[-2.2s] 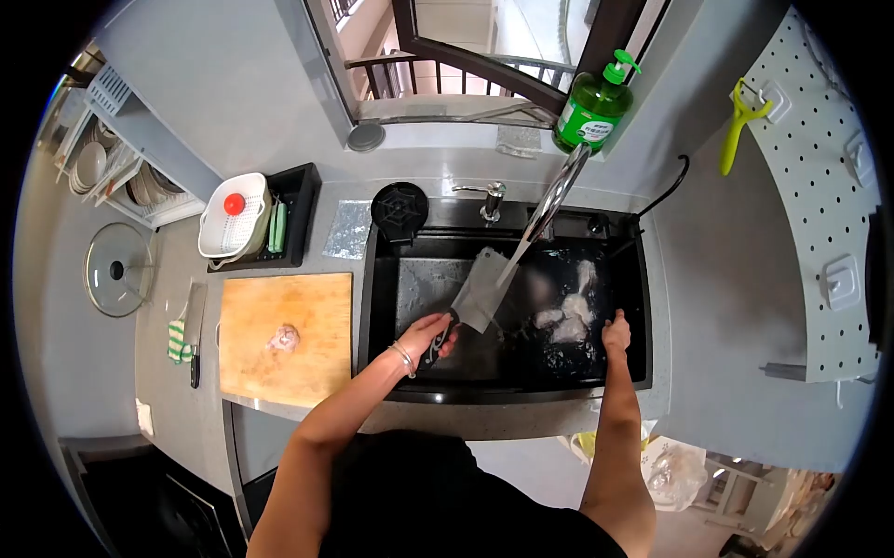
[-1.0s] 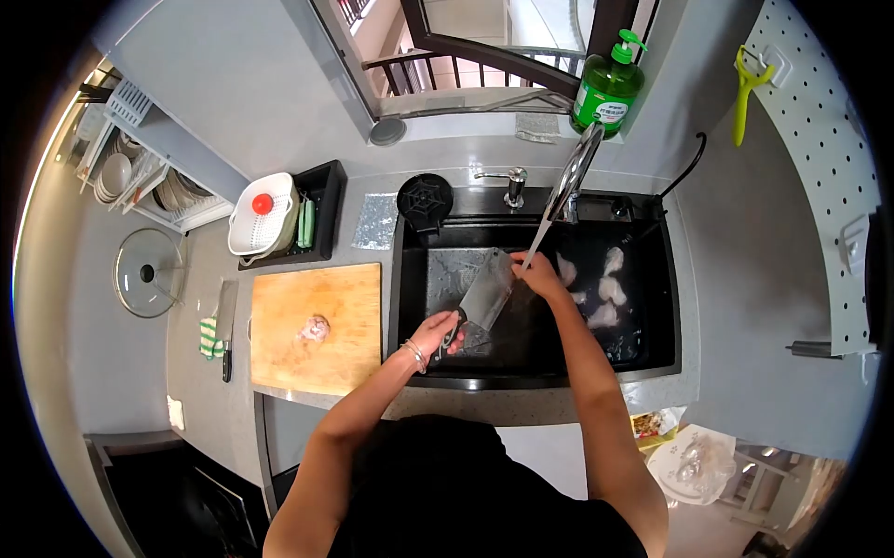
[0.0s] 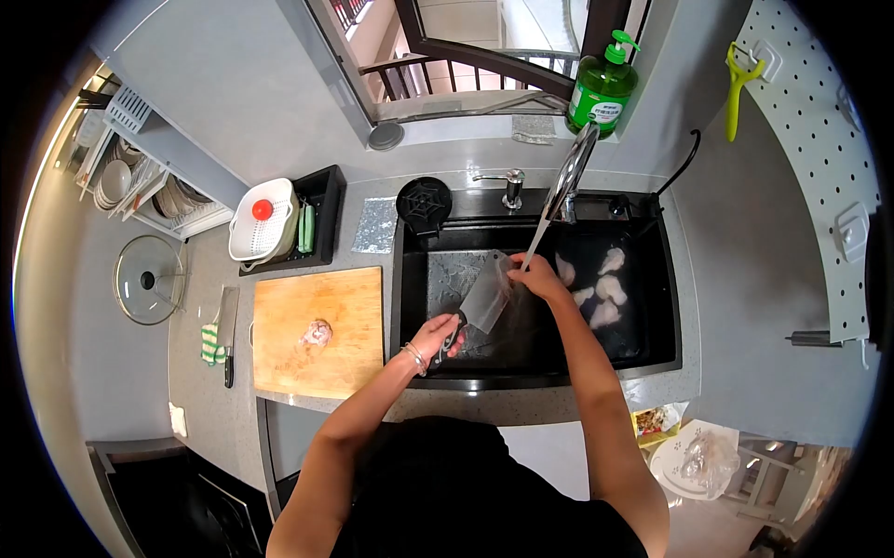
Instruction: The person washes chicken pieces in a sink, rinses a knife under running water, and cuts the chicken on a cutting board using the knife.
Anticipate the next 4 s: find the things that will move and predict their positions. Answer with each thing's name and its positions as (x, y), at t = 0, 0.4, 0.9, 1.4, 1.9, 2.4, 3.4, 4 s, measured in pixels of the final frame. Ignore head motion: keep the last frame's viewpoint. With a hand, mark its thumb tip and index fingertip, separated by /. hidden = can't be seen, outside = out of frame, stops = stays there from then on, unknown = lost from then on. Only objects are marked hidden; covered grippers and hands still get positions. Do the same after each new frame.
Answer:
steel cleaver with black handle: (483, 299) (482, 300) (484, 298) (489, 297) (486, 297) (486, 295) (482, 282) (490, 277)
right hand: (509, 275)/(510, 262) (511, 274)/(513, 261) (508, 272)/(514, 261) (512, 271)/(519, 257) (513, 268)/(518, 258) (513, 267)/(518, 257) (502, 296)/(511, 281) (484, 296)/(494, 290)

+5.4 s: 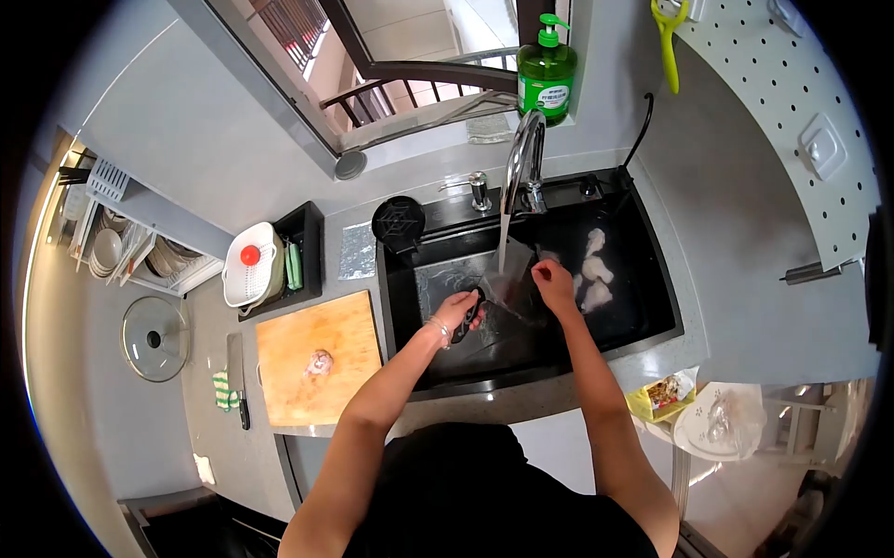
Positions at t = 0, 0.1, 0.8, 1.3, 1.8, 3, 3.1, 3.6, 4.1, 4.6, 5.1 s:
steel cleaver with black handle: (500, 279) (499, 283) (455, 306) (487, 292) (485, 281) (473, 290) (471, 291) (417, 315) (426, 326) (379, 314) (415, 308)
left hand: (477, 291)/(481, 303) (474, 294)/(479, 307) (426, 325)/(433, 332) (460, 320)/(458, 306) (467, 312)/(461, 300) (454, 324)/(446, 314) (449, 327)/(441, 316) (402, 359)/(392, 351) (421, 387)/(425, 369) (370, 400)/(380, 388) (412, 371)/(409, 359)
right hand: (534, 270)/(536, 268) (540, 272)/(542, 269) (492, 250)/(493, 250) (546, 274)/(542, 273) (502, 299)/(494, 286) (507, 262)/(508, 257) (517, 243)/(517, 239) (498, 250)/(500, 242) (436, 341)/(436, 339) (390, 340)/(391, 344) (439, 315)/(438, 309)

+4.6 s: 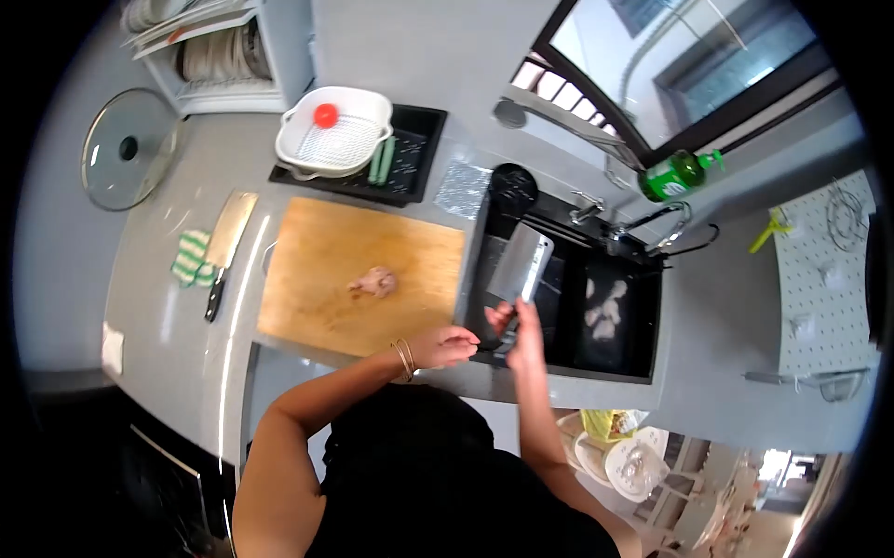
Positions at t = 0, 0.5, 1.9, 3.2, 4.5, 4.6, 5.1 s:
steel cleaver with black handle: (518, 271) (523, 277) (573, 277) (519, 297) (432, 312) stops
raw chicken drumstick: (374, 282) (374, 282) (374, 282) (374, 282) (368, 254) (371, 268) (375, 281)
left hand: (472, 350)/(474, 340) (498, 332)/(491, 319) (557, 289)/(558, 300) (518, 332)/(500, 320) (364, 263)/(364, 246) (362, 259)/(371, 255) (362, 284)/(358, 274)
right hand: (521, 299)/(514, 302) (544, 294)/(542, 288) (608, 250)/(608, 245) (558, 292)/(554, 288) (429, 350)/(443, 345) stops

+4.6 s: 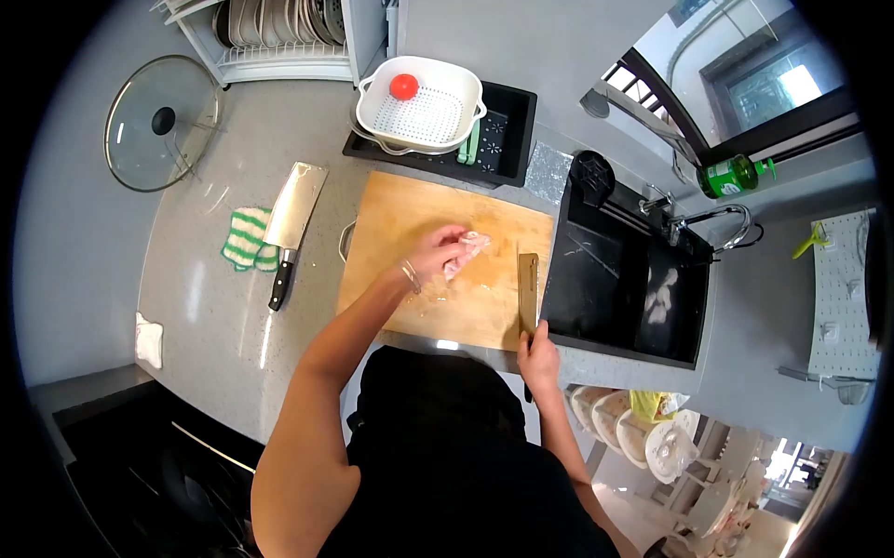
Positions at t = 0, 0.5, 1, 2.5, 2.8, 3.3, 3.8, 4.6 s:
steel cleaver with black handle: (528, 296) (525, 295) (526, 290) (482, 246) (465, 247) (476, 224) (480, 247) (473, 250)
raw chicken drumstick: (467, 251) (465, 264) (463, 276) stops
left hand: (467, 244)/(473, 239) (458, 268)/(453, 257) (460, 287)/(461, 278) stops
right hand: (526, 334)/(537, 330) (528, 331)/(537, 328) (527, 327)/(536, 324) (494, 281)/(501, 276) (480, 291)/(490, 287) (488, 281)/(498, 277) stops

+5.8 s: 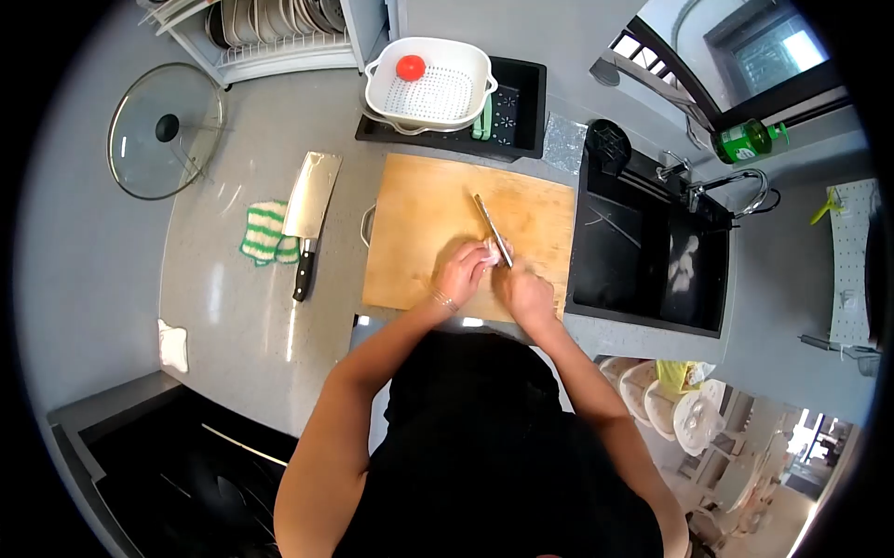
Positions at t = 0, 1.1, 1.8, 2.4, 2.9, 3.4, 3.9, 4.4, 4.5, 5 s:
steel cleaver with black handle: (494, 234) (503, 228) (504, 247) (476, 242) (475, 238) (487, 194) (484, 232) (477, 241) stops
raw chicken drumstick: (490, 252) (486, 253) (469, 251) (477, 256) stops
left hand: (484, 260)/(487, 254) (470, 259)/(471, 256) (454, 258)/(456, 257) (464, 260)/(466, 259) stops
right hand: (508, 280)/(518, 268) (527, 272)/(533, 261) (521, 284)/(529, 275) (501, 279)/(509, 274) (500, 268)/(509, 264) (507, 248)/(521, 242) (507, 263)/(516, 260) (506, 271)/(515, 265) stops

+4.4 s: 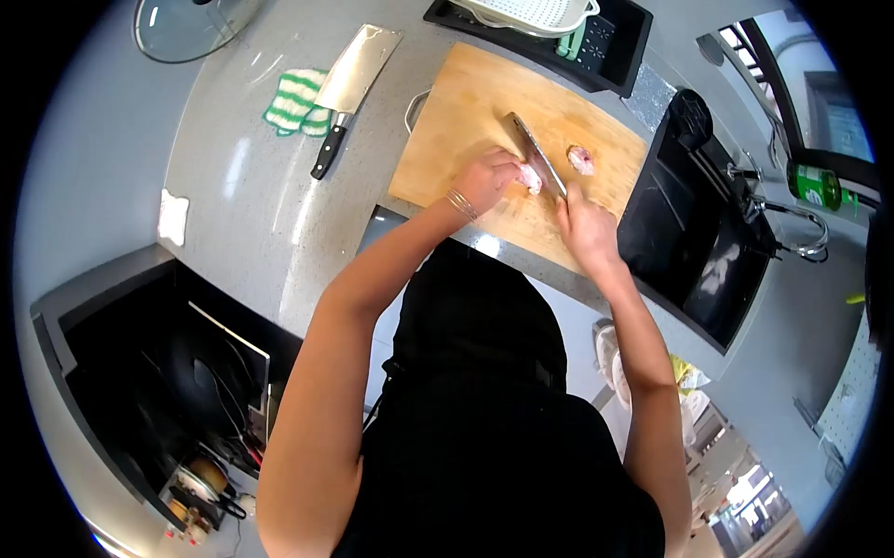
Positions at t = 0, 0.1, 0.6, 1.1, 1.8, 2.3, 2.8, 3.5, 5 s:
steel cleaver with black handle: (538, 159) (542, 158) (535, 156) (525, 149) (527, 148) (524, 131) (554, 156) (524, 119) (541, 181)
raw chicken drumstick: (529, 179) (528, 179) (529, 178) (530, 178) (535, 176) (525, 181) (522, 172) (512, 168) (514, 173)
right hand: (561, 202)/(572, 199) (564, 203)/(574, 200) (557, 201)/(568, 196) (548, 193)/(561, 189) (549, 197)/(561, 187) (542, 184)/(553, 176) (564, 210)/(577, 202) (530, 179)/(544, 177) (545, 215)/(556, 212)

